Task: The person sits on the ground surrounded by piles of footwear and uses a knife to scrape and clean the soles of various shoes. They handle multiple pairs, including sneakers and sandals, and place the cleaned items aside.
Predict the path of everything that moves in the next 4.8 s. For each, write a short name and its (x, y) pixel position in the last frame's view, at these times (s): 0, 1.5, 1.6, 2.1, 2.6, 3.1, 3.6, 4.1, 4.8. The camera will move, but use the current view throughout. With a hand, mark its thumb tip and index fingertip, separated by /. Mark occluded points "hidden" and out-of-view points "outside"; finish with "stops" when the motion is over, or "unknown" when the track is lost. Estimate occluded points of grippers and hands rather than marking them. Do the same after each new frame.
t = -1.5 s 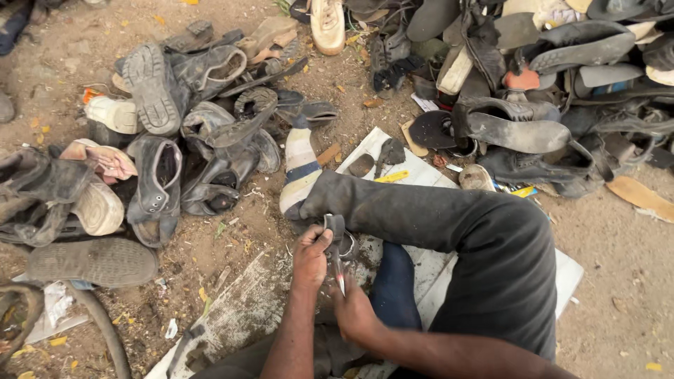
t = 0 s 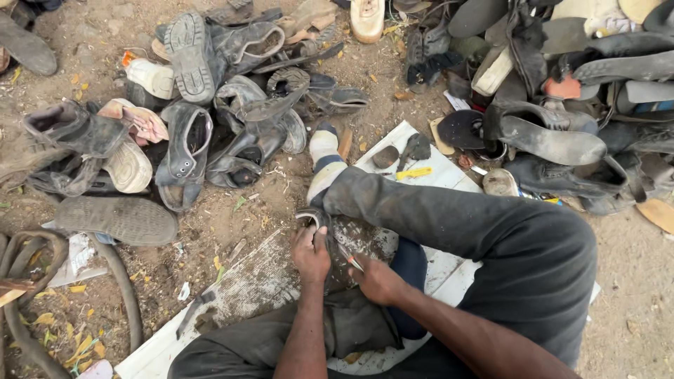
knife with orange handle: (353, 261) (358, 275) (354, 278) (349, 258) (348, 286) (333, 310) (360, 254) (310, 228) (313, 243)
dark grey laced shoe (upper): (316, 226) (314, 224) (314, 229) (298, 223) (295, 221) (282, 231) (292, 238) (293, 245) (286, 258)
left hand: (322, 226)/(318, 226) (317, 222)/(310, 220) (333, 236)/(297, 222) (314, 222)/(295, 223) (308, 217)/(284, 219) (284, 228)/(286, 225) (292, 235)/(285, 237) (298, 238)/(290, 253) (291, 249)/(285, 266)
right hand: (347, 263)/(349, 252) (354, 286)/(361, 281) (354, 282)/(361, 274) (353, 265)/(358, 262) (357, 298)/(360, 289) (347, 329)/(350, 301) (377, 272)/(367, 253) (319, 246)/(310, 225) (324, 258)/(316, 243)

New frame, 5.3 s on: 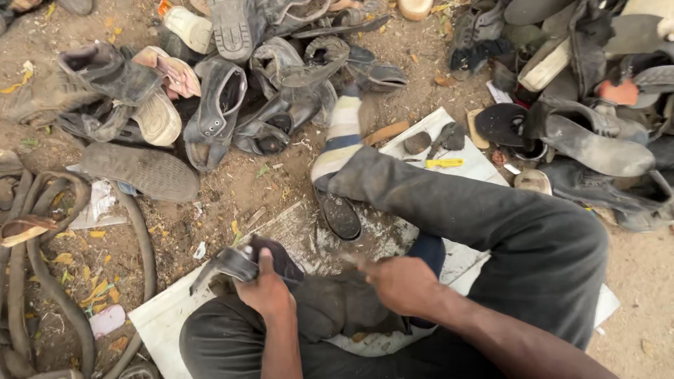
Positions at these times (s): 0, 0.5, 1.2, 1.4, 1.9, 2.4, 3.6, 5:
knife with orange handle: (361, 264) (361, 228) (364, 234) (361, 231) (331, 217) (349, 242) (378, 261) (365, 243)
dark grey laced shoe (upper): (253, 264) (319, 205) hidden hidden hidden hidden outside outside
grey shoe with metal eyelets: (215, 114) (215, 114) (215, 114) (215, 114) (215, 114) (215, 114) (215, 114) (221, 90)
left hand: (261, 257)/(242, 256) (339, 214)/(320, 203) (416, 195)/(396, 127) (346, 202)/(317, 206) (325, 248)/(323, 252) (329, 252)/(327, 252) (362, 198)/(341, 171) (234, 117)/(192, 115)
right hand: (379, 281)/(364, 258) (370, 245)/(365, 226) (368, 252)/(368, 239) (371, 250)/(368, 237) (343, 232)/(334, 215) (369, 258)/(356, 236) (379, 268)/(375, 252) (373, 256)/(370, 241)

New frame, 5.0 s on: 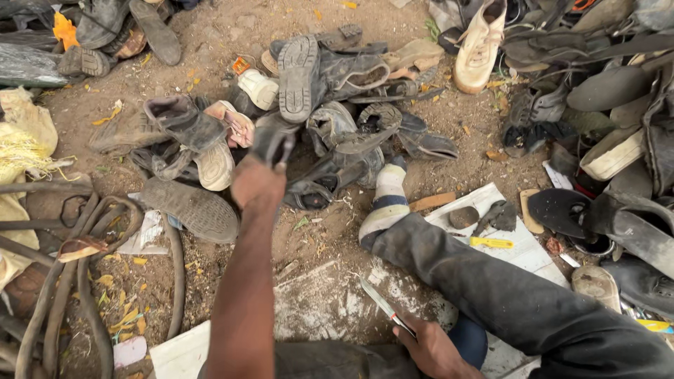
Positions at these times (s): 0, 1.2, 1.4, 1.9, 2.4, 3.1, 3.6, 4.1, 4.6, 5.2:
knife with orange handle: (390, 313) (428, 320) (417, 308) (385, 312) (377, 316) (374, 340) (380, 321) (387, 348) (396, 338) (407, 327)
grey shoe with metal eyelets: (273, 142) (367, 268) (369, 272) (365, 267) (366, 268) (364, 278) (373, 272) (381, 276) (395, 284) (404, 275)
left hand: (280, 168)/(243, 161) (378, 283)/(351, 260) (380, 283)/(351, 258) (378, 275)/(351, 252) (379, 278)/(352, 257) (370, 308)/(351, 299) (382, 305)/(368, 299) (389, 285)/(375, 287) (390, 273)/(386, 265) (382, 260)/(387, 257)
right hand: (397, 330)/(395, 311) (437, 351)/(436, 316) (419, 321)/(420, 296) (389, 316)/(385, 302) (376, 330)/(375, 315) (370, 346)/(373, 330) (376, 333)/(377, 321) (388, 364)/(394, 345) outside (395, 333)/(393, 331)

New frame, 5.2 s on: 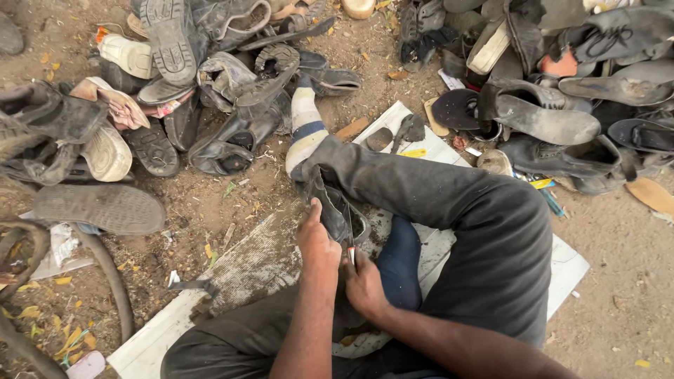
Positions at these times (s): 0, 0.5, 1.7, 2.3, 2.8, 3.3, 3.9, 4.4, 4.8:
knife with orange handle: (352, 253) (345, 264) (327, 242) (325, 246) (321, 262) (332, 291) (347, 275) (349, 283) (349, 286)
grey shoe with metal eyelets: (336, 208) (335, 212) (281, 230) (278, 232) (281, 236) (293, 234) (295, 222) stops
dark sole with grid-pattern heel: hidden hidden hidden hidden (297, 224) (306, 237) (318, 254) (320, 244) (320, 240)
left hand: (312, 202)/(317, 199) (346, 234)/(339, 213) (304, 220)/(297, 232) (284, 218)/(283, 230) (268, 228)/(267, 224) (312, 249)/(287, 236) (304, 220)/(288, 227) (302, 216)/(288, 225) (295, 211)/(289, 223)
right hand: (343, 261)/(342, 261) (338, 270)/(337, 275) (330, 261)/(334, 255) (330, 258)/(334, 252) (326, 273)/(327, 261) (338, 301)/(342, 296) (347, 281)/(350, 274) (346, 290)/(351, 287) (351, 298)/(355, 296)

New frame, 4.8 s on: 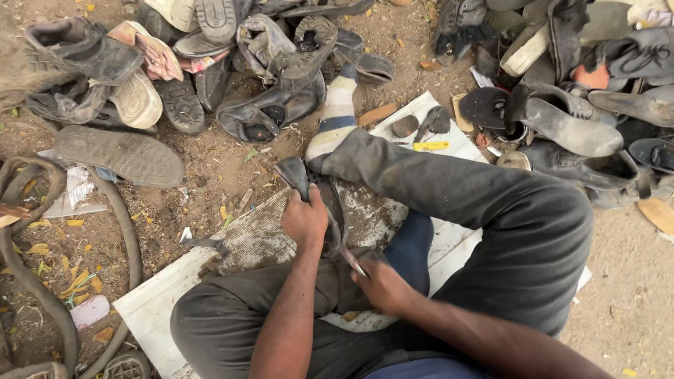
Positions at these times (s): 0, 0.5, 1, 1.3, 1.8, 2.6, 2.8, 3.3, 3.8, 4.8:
knife with orange handle: (356, 265) (362, 289) (364, 291) (359, 288) (342, 296) (345, 256) (369, 242) (303, 186) (303, 192) (371, 119)
grey shoe with metal eyelets: (306, 192) (283, 203) hidden hidden hidden hidden hidden hidden hidden hidden
dark sole with grid-pattern heel: (335, 216) (370, 195) (370, 195) (325, 199) hidden hidden hidden hidden hidden hidden
black leather shoe: (265, 112) (265, 112) (265, 112) (265, 112) (265, 112) (286, 175) (293, 185) (297, 210) (300, 200) (308, 235)
left hand: (312, 185)/(304, 196) (300, 183)/(300, 193) (358, 169)/(312, 158) (321, 203)/(317, 194) (215, 238)/(206, 230) (273, 198)/(254, 190) (280, 214)/(281, 191) (301, 225)/(284, 214) (298, 231)/(290, 228) (311, 281)/(294, 257)
right hand: (357, 278)/(361, 276) (368, 301)/(364, 279) (365, 304)/(362, 282) (364, 305)/(359, 284) (354, 314)/(349, 290) (350, 271)/(349, 266) (367, 259)/(366, 259) (307, 199)/(311, 183) (309, 202)/(310, 185) (348, 124)/(352, 120)

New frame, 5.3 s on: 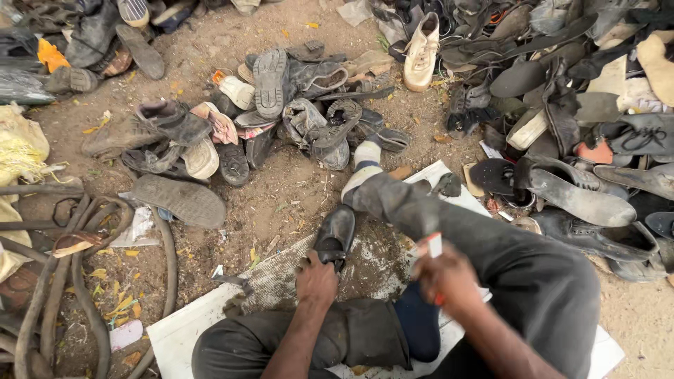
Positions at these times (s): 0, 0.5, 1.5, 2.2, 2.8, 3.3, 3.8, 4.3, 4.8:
knife with orange handle: (435, 253) (379, 269) (345, 235) (348, 263) (330, 265) (324, 329) (389, 299) (395, 288) (381, 282)
black leather shoe: (334, 238) (336, 232) (331, 224) (332, 225) (331, 224) (322, 241) (342, 236) (353, 231) (347, 227)
left hand: (329, 277)/(322, 272) (344, 253)/(334, 249) (336, 249)/(330, 247) (329, 247)/(328, 248) (321, 247)/(322, 244) (305, 242)/(309, 237) (330, 271)/(336, 274) (372, 252)/(369, 250) (363, 246)/(350, 248)
right hand: (420, 256)/(420, 250) (382, 280)/(386, 274) (347, 242)/(354, 247) (354, 269)/(349, 274) (330, 268)/(333, 273) (330, 332)/(327, 316) (391, 312)/(390, 315) (397, 299)/(389, 300) (367, 273)/(370, 272)

